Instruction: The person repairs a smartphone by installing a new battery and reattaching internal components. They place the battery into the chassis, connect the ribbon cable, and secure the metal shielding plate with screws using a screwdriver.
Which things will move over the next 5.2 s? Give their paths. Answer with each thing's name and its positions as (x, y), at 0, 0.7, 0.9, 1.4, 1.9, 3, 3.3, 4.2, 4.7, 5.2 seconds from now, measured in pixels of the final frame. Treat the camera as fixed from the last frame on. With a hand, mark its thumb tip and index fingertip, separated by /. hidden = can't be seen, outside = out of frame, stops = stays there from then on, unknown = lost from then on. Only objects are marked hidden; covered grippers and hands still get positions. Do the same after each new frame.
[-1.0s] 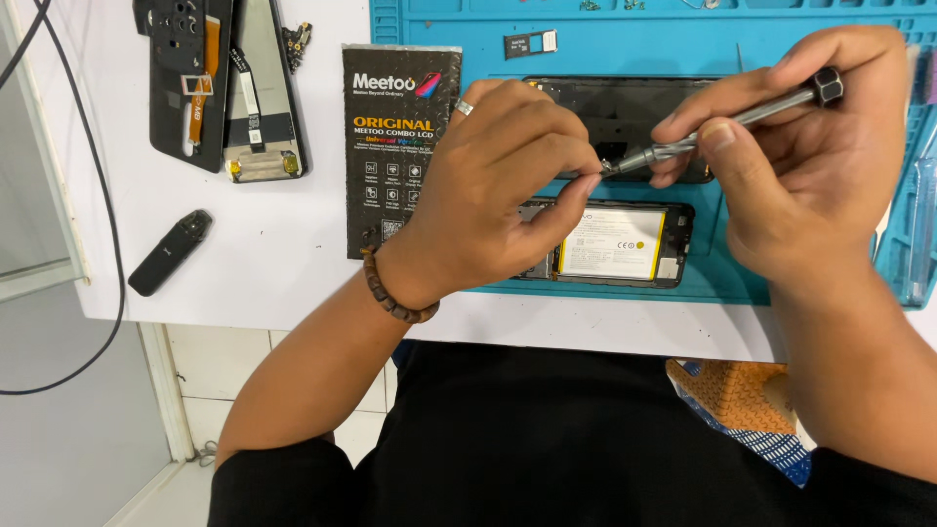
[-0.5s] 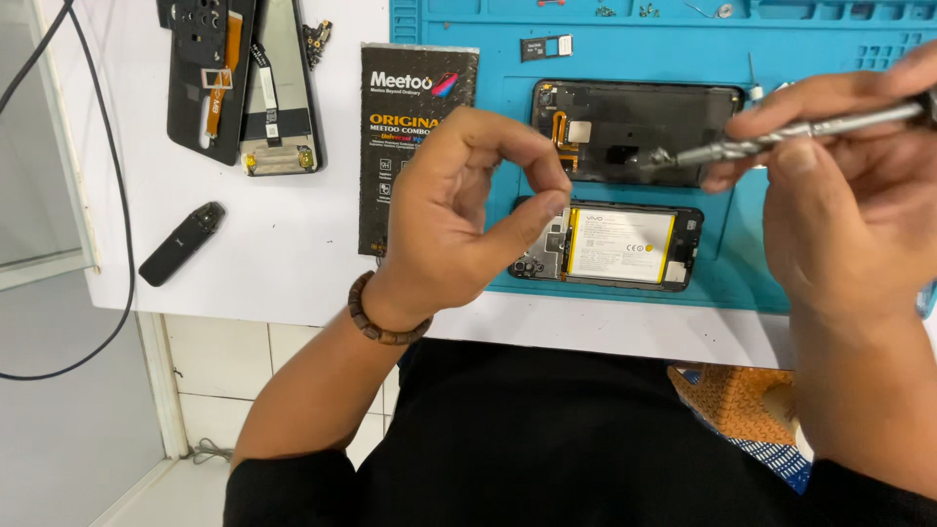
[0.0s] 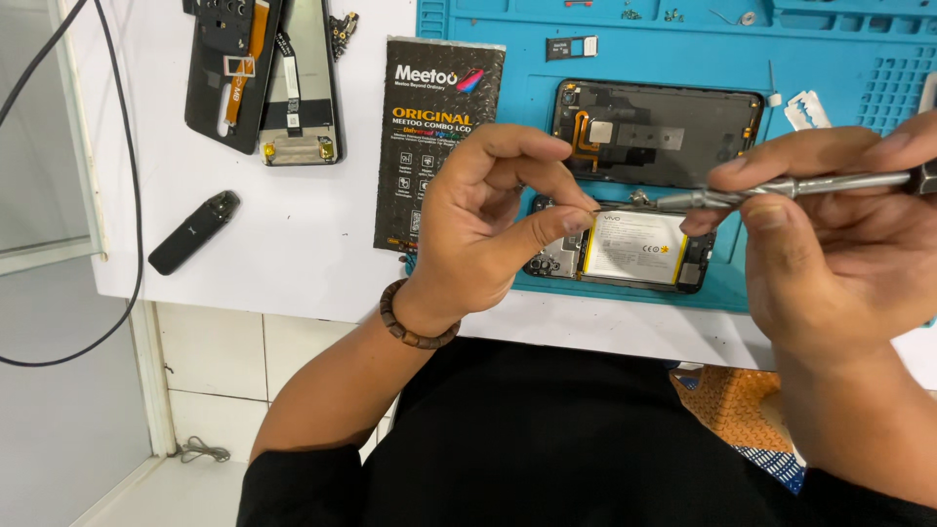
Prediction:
silver precision screwdriver: (791, 187) (755, 214) (730, 199) (671, 203) (611, 213) (614, 210) (611, 211) (746, 198) (733, 217) (784, 202)
left hand: (582, 217)/(562, 156) (587, 216)/(573, 179) (587, 227)/(583, 179) (591, 294)/(570, 240) (589, 291)/(566, 240) (589, 292)/(566, 242) (590, 291)/(566, 241) (599, 255)/(611, 238) (606, 243)/(603, 247) (597, 215)/(609, 218)
right hand: (763, 190)/(853, 159) (705, 236)/(815, 208) (688, 225)/(786, 191) (631, 214)/(683, 191) (575, 252)/(634, 205) (601, 210)/(641, 203) (595, 213)/(634, 212) (702, 182)/(798, 164) (670, 216)/(794, 191) (774, 205)/(819, 198)

